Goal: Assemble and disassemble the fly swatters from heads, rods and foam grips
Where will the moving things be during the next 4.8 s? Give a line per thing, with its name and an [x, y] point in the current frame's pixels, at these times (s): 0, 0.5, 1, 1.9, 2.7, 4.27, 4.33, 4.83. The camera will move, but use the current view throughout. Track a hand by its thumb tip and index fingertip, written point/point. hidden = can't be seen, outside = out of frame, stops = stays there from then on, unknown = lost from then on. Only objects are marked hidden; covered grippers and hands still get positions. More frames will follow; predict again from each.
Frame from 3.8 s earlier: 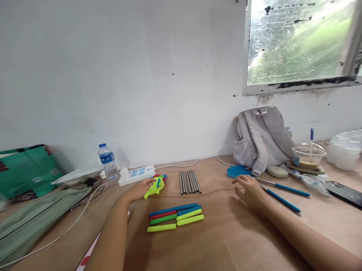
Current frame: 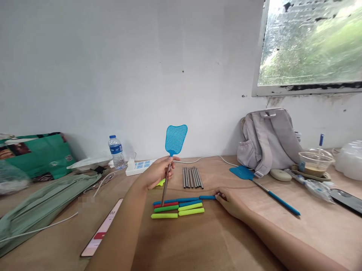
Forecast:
blue mesh swatter head: [176, 139] [202, 142] [227, 139] [222, 144] [204, 152] hidden [154, 147] [151, 172]
silver metal rod: [166, 184] [177, 171] [188, 158] [186, 154] [182, 198] [190, 182] [194, 178] [216, 179]
left hand: [175, 158]/[180, 159] [185, 159]/[186, 160] [184, 165]/[181, 172] [181, 161]/[183, 160] [199, 168]/[195, 176] unknown
right hand: [216, 194]/[213, 196] [199, 172]/[200, 167] [219, 138]/[222, 145] [211, 143]/[210, 153] [202, 152]/[205, 155] [189, 182]/[185, 175] [194, 181]/[189, 175] [217, 179]/[216, 176]

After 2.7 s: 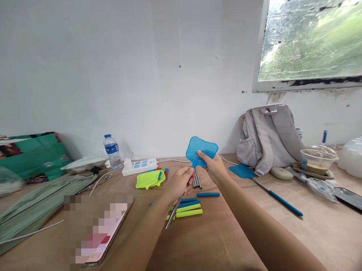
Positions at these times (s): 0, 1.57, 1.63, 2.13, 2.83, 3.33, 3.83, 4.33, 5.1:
blue mesh swatter head: [201, 151] hidden [149, 147] [147, 173] [155, 175] [141, 178] stops
silver metal rod: [178, 202] [186, 184] [191, 179] [216, 179] [216, 182] [230, 175] [216, 172] [211, 178] [201, 178]
right hand: [200, 151]/[203, 154] [185, 184]/[181, 176] [191, 183]/[186, 176] [216, 180]/[215, 177] [213, 173]/[212, 167] [223, 154]/[219, 152] [214, 175]/[212, 169] [209, 180]/[210, 179] [204, 177]/[201, 175]

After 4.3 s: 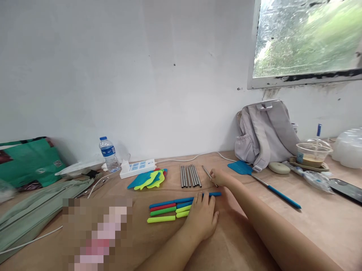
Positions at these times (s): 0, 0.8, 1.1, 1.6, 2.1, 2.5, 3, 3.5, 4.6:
silver metal rod: [210, 176] [200, 176] stops
blue mesh swatter head: [240, 168] [240, 168] [240, 168] [238, 158] [231, 126] hidden hidden hidden [205, 140]
silver metal rod: [259, 181] [259, 181] [259, 181] [239, 169] [222, 160] [212, 157] [216, 163] [210, 169] [211, 169]
blue foam grip: [284, 196] [284, 196] [284, 196] [248, 189] [222, 183] [200, 175] [210, 190] [212, 203] [205, 189]
left hand: [219, 213]/[215, 200] [218, 212]/[213, 204] [218, 212]/[214, 203] [218, 212]/[215, 200] [220, 201]/[211, 181] [204, 173]/[206, 175] [211, 172]/[212, 188] [206, 180]/[209, 196] [214, 196]/[209, 194]
right hand: [209, 178]/[209, 177] [203, 175]/[200, 173] [229, 168]/[229, 166] unknown

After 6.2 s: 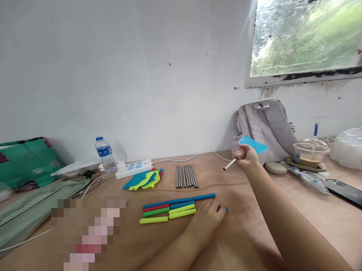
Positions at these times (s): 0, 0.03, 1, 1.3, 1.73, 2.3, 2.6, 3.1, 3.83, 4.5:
blue mesh swatter head: [253, 145] [249, 146] [231, 159] [221, 158] [190, 146] [150, 174] [148, 189] [163, 195] [157, 196] [155, 171]
silver metal rod: [233, 161] [231, 163] [220, 180] [221, 182] [211, 180] [183, 177] [189, 184] [201, 187] [206, 183] [216, 173]
blue foam grip: [219, 207] [220, 207] [209, 202] [209, 202] [202, 201] stops
right hand: [238, 147]/[247, 153] [236, 149]/[244, 155] [228, 165]/[230, 169] [220, 166]/[223, 167] [199, 159]/[200, 162] [182, 179]/[184, 184] [187, 187]/[191, 190] [200, 188]/[210, 195] [208, 183]/[217, 191] [194, 177]/[191, 177]

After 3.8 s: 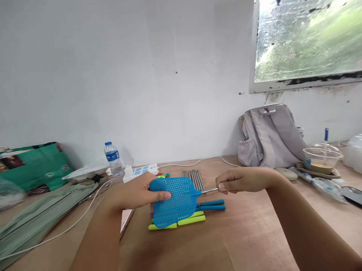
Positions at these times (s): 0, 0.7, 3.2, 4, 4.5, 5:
blue mesh swatter head: [173, 201] [169, 177] [147, 182] [140, 185] stops
silver metal rod: [218, 189] [227, 179] [283, 182] [277, 195] [263, 205] [261, 207]
left hand: [172, 197]/[158, 204] [174, 169]/[166, 175] [145, 179]/[137, 189] [258, 251]/[259, 230] [236, 230]/[236, 214] [219, 218]/[216, 201]
right hand: [220, 189]/[229, 197] [205, 183]/[201, 182] [317, 155]/[303, 182] [286, 168]/[282, 181] [264, 181]/[262, 186] [261, 180]/[258, 190]

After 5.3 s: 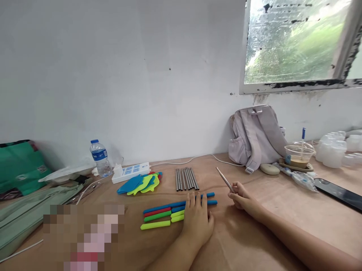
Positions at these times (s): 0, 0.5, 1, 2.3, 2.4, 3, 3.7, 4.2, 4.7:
silver metal rod: [226, 182] [207, 175] [197, 178] stops
blue foam grip: [209, 202] [209, 202] [209, 202] [209, 202] [209, 202] [206, 201] [226, 202] [238, 200] [226, 211]
left hand: [211, 212]/[205, 195] [210, 214]/[207, 200] [205, 215]/[209, 206] unknown
right hand: [228, 193]/[231, 192] [207, 180]/[205, 173] [208, 180]/[207, 176] [237, 187]/[240, 187] [235, 191]/[237, 189] [215, 203]/[211, 202] [223, 190]/[221, 193] [227, 187]/[227, 191] [220, 212]/[214, 209]

